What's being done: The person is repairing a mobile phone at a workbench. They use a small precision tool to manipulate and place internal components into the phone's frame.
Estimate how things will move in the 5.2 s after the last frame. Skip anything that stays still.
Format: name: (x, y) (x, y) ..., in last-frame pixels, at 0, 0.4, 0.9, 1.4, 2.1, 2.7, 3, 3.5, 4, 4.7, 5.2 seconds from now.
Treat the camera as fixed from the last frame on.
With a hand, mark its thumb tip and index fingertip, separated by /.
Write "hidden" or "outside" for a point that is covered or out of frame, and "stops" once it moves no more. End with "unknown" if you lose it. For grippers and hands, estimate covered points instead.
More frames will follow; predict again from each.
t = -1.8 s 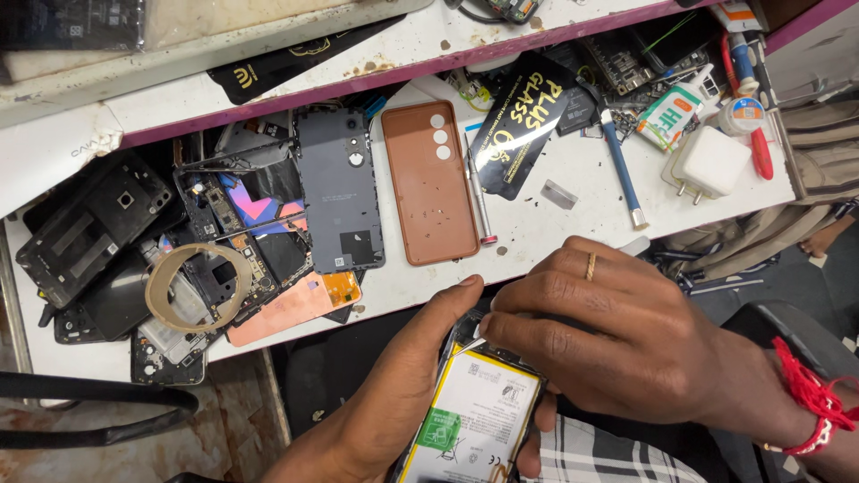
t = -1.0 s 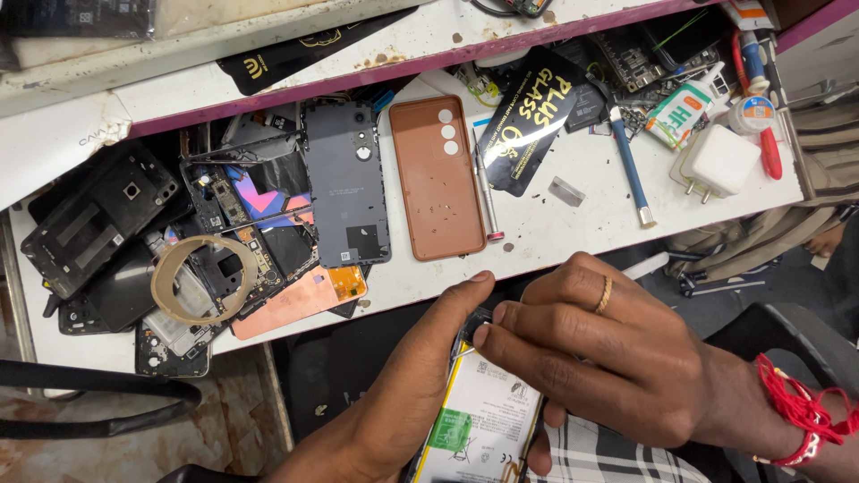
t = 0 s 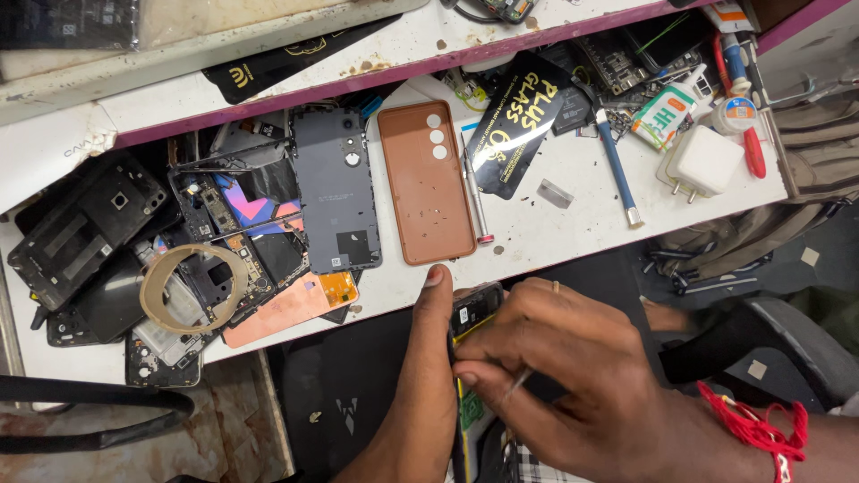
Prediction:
opened smartphone with exposed battery: (475, 400) (479, 384) (473, 369) (488, 395) (486, 422) (467, 370) (467, 389) (475, 393) (483, 398) (480, 404) (482, 410)
metal tweezers: (513, 388) (496, 367) (504, 369) (556, 344) (520, 351) hidden hidden hidden (453, 331) (450, 340) (452, 351)
left hand: (429, 274)/(463, 258) (438, 291)/(487, 309) (440, 271)/(511, 288) (414, 276)/(505, 276) (464, 251)/(499, 296) (422, 272)/(490, 297) (395, 256)/(509, 297) (407, 253)/(538, 307) (418, 260)/(545, 312) (434, 261)/(546, 338) (437, 266)/(548, 309)
right hand: (468, 375)/(471, 351) (493, 372)/(497, 355) (486, 359)/(501, 357) (493, 336)/(501, 338) (480, 349)/(502, 344) (478, 389)/(502, 397) (551, 307)/(569, 331) (570, 246)/(530, 201) (517, 382)/(475, 309) (510, 410)/(475, 318) (509, 421)/(473, 331)

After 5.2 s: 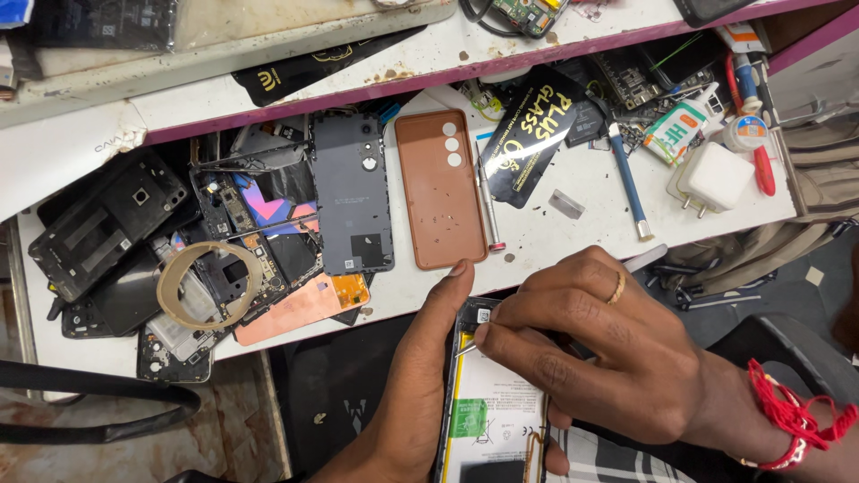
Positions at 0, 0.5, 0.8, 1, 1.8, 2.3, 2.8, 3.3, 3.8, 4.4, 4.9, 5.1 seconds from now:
opened smartphone with exposed battery: (494, 408) (502, 427) (502, 426) (498, 420) (486, 401) (476, 397) (480, 400) (475, 395) (467, 386) stops
metal tweezers: (468, 347) (634, 253) (633, 247) (644, 242) hidden hidden hidden hidden (587, 172) (526, 247) (461, 327) (452, 332)
left hand: (451, 267)/(558, 310) (484, 277)/(575, 365) (485, 278)/(576, 369) (476, 278)/(578, 363) (457, 264)/(560, 348) (451, 261)/(547, 344) (455, 264)/(547, 350) (452, 265)/(540, 343) (440, 256)/(528, 329) (422, 246)/(531, 315) (413, 245)/(515, 299) (414, 250)/(519, 314)
right hand: (523, 417)/(490, 328) (506, 389)/(495, 340) (524, 423)/(493, 357) (528, 402)/(513, 347) (574, 246)/(571, 189) (549, 241)/(540, 249) (527, 259)/(515, 261) (548, 191)/(556, 186) (646, 110)/(633, 144) (586, 160)/(589, 146) (492, 341)/(468, 315) (506, 351)/(470, 312)

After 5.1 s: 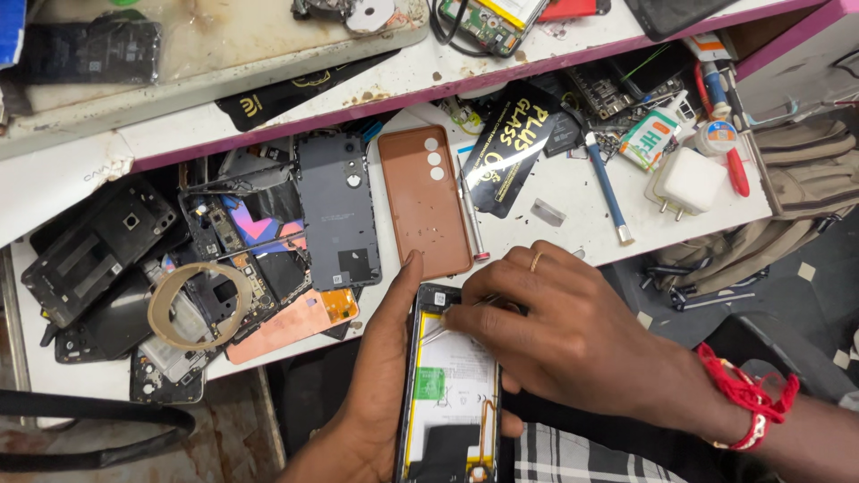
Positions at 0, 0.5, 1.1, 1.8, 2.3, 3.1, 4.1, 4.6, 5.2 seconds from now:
opened smartphone with exposed battery: (452, 386) (455, 399) (460, 412) (452, 392) (452, 395) (455, 392) (452, 395) (457, 408) (458, 398)
metal tweezers: (438, 334) (435, 351) (568, 249) (478, 328) (481, 342) (486, 335) (479, 347) (479, 361) (487, 348)
left hand: (401, 257)/(504, 316) (426, 269)/(512, 341) (450, 281)/(520, 344) (408, 259)/(517, 329) (415, 262)/(512, 314) (409, 262)/(510, 298) (408, 258)/(513, 299) (424, 268)/(522, 312) (417, 263)/(520, 301)
right hand: (491, 351)/(454, 314) (475, 370)/(441, 332) (483, 388)/(451, 343) (507, 368)/(441, 332) (502, 383)/(437, 342) (492, 367)/(442, 336) (488, 371)/(437, 342) (483, 398)/(443, 369) (490, 377)/(443, 355)

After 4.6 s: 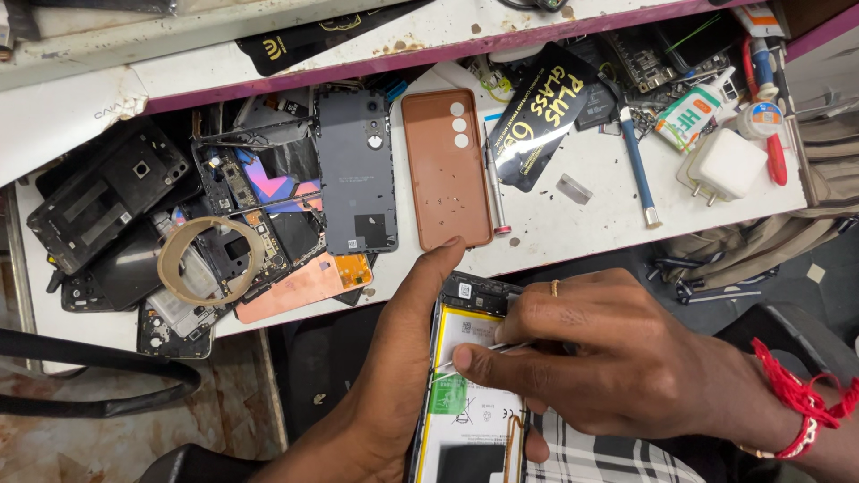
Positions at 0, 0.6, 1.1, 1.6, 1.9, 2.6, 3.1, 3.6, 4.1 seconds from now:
opened smartphone with exposed battery: (471, 396) (474, 386) (476, 395) (480, 401) (479, 410) (464, 375) (465, 373) (467, 365) (464, 353)
metal tweezers: (502, 349) (511, 335) (506, 350) (506, 354) (497, 367) hidden hidden hidden hidden
left hand: (443, 245)/(545, 298) (437, 239)/(545, 287) (442, 248)/(546, 299) (456, 249)/(550, 329) (459, 257)/(559, 325) (431, 237)/(526, 303) (438, 236)/(539, 306) (410, 221)/(535, 284) (393, 228)/(512, 258)
right hand: (502, 387)/(464, 356) (510, 366)/(464, 340) (514, 383)/(464, 358) (513, 383)/(462, 368) (501, 409)/(468, 380) (535, 304)/(512, 295) (598, 186)/(601, 181) (613, 154)/(577, 134) (532, 320)/(528, 293)

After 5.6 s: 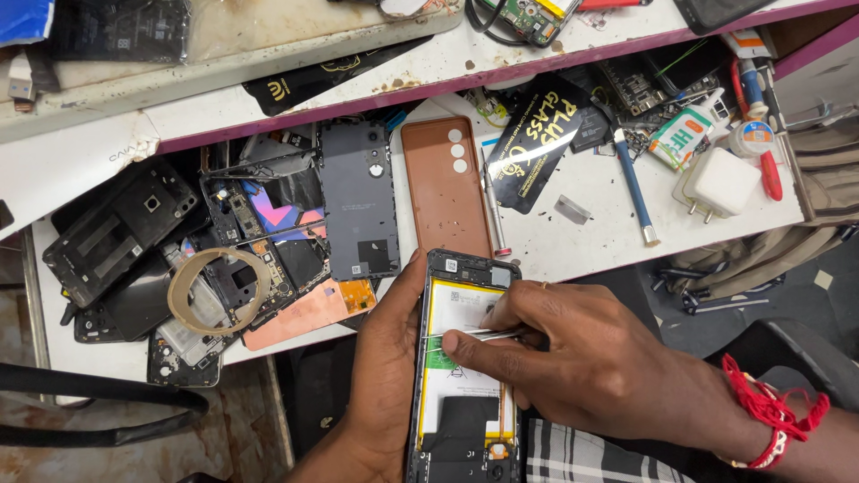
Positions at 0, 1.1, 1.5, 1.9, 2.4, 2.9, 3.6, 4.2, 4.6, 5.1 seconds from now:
opened smartphone with exposed battery: (466, 372) (470, 366) (470, 374) (471, 382) (477, 390) (479, 380) (476, 375) (477, 378) (482, 381) (487, 382)
metal tweezers: (494, 334) (503, 324) (493, 338) (492, 346) (500, 355) (503, 344) (449, 353) (463, 364) stops
left hand: (412, 255)/(495, 275) (413, 259)/(492, 275) (417, 260)/(508, 291) (428, 257)/(526, 300) (442, 272)/(530, 308) (432, 271)/(530, 311) (415, 264)/(501, 281) (414, 265)/(496, 267) (419, 276)/(493, 286) (426, 282)/(494, 283)
right hand: (508, 370)/(450, 336) (499, 368)/(453, 326) (493, 380)/(452, 338) (496, 396)/(453, 354) (507, 388)/(462, 365) (495, 403)/(466, 355) (521, 390)/(482, 341) (482, 361)/(479, 350) (481, 396)/(480, 380) (503, 384)/(483, 355)

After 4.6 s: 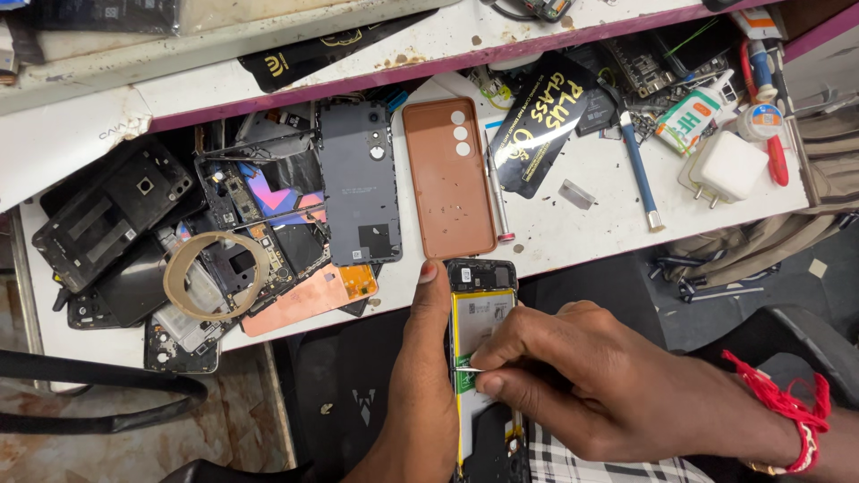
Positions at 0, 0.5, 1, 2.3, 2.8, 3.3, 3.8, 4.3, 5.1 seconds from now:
opened smartphone with exposed battery: (486, 376) (491, 377) (489, 373) (462, 371) (473, 370) (465, 365) stops
left hand: (422, 268)/(497, 278) (429, 273)/(499, 275) (429, 266)/(508, 279) (411, 245)/(512, 280) (425, 251)/(525, 298) (420, 249)/(517, 288) stops
right hand: (487, 392)/(486, 375) (510, 380)/(489, 350) (509, 368)/(508, 346) (540, 215)/(528, 214) (551, 182)/(546, 195) (547, 197)/(556, 195) (540, 176)/(544, 173) (545, 167)/(548, 168) (604, 163)/(582, 152)

